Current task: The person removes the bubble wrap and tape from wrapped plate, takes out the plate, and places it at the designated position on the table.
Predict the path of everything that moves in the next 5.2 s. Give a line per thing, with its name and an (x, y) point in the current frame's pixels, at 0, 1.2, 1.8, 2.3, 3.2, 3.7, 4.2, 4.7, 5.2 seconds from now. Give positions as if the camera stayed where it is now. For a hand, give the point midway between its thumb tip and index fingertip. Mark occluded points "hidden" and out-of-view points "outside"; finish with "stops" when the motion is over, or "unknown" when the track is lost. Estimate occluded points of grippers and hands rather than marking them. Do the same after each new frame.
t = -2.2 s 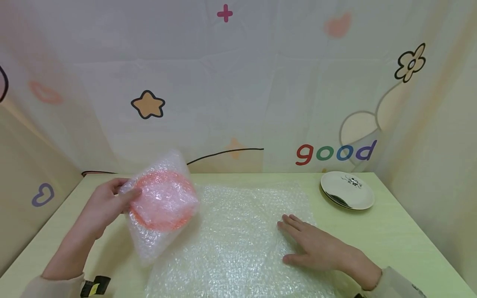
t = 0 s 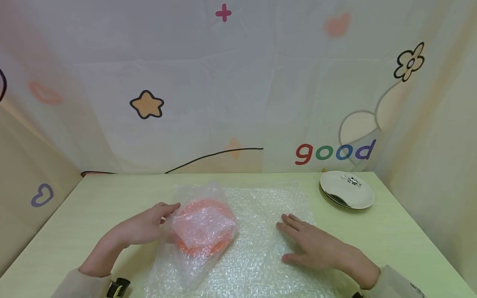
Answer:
orange plate: (204, 227) (216, 228) (227, 228) (234, 228) (240, 228) stops
small bubble wrap sheet: (203, 231) (215, 232) (226, 232) (234, 233) (240, 233) stops
left hand: (188, 215) (198, 222) (208, 221) (216, 222) (219, 219) (225, 222) (236, 226) (240, 233) (241, 233)

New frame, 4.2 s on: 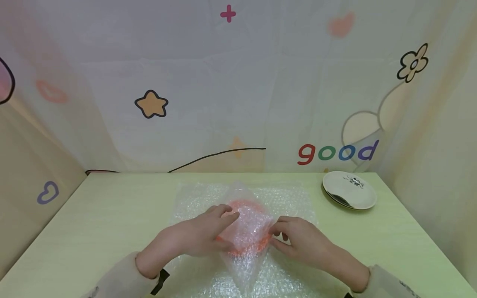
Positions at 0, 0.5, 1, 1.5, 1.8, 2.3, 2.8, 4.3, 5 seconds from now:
left hand: (239, 224) (243, 231) stops

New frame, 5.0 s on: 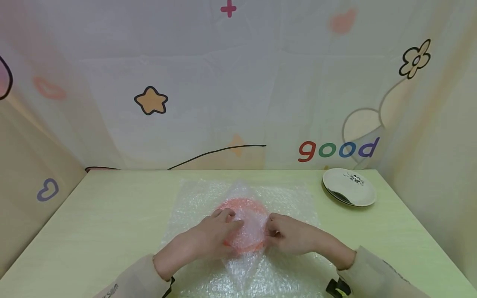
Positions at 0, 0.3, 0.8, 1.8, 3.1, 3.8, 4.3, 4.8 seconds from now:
small bubble wrap sheet: (243, 230) (242, 230) (242, 230) (242, 229) (240, 228) (236, 224) (233, 224) (232, 223)
left hand: (243, 232) (243, 232) (244, 230) (238, 218) (228, 198) (213, 186) (200, 177) (194, 174)
right hand: (267, 234) (267, 233) (270, 230) (272, 231) (263, 222) (261, 224) stops

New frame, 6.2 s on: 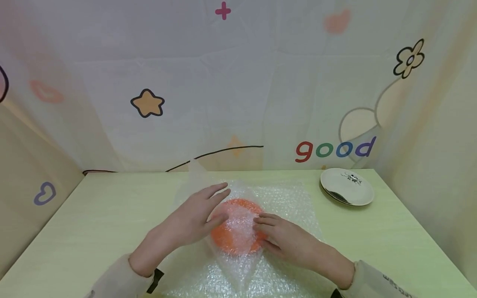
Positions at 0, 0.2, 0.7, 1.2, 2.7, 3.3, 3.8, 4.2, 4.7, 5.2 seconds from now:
small bubble wrap sheet: (232, 226) (232, 226) (231, 227) (230, 227) (226, 227) (222, 229) (218, 230) stops
left hand: (232, 199) (229, 202) (223, 213) (212, 211) (203, 224) (203, 232) (195, 239) (191, 243) (192, 242) (200, 235)

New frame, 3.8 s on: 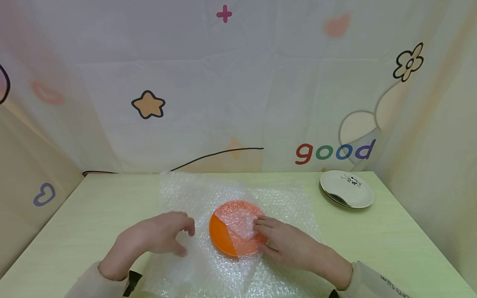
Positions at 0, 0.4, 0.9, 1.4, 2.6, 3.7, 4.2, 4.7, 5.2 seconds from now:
left hand: (195, 240) (191, 244) (192, 244) (200, 236) (207, 236) (207, 236) unknown
right hand: (256, 233) (256, 233) (257, 233) (257, 233) (253, 233) (235, 243) (234, 243) (238, 226) (250, 213)

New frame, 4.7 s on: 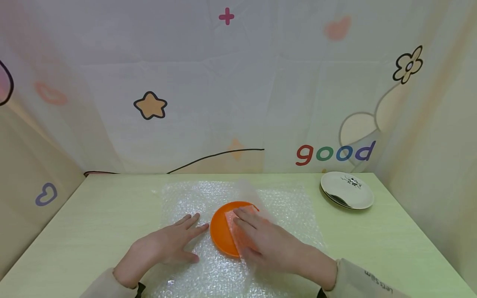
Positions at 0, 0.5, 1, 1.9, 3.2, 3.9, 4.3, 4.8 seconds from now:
small bubble wrap sheet: (221, 234) (224, 234) (226, 233) (228, 234) (231, 235) (233, 235) stops
right hand: (239, 227) (251, 214) (263, 205) (267, 202) (273, 219) (280, 227) (285, 229) (287, 233)

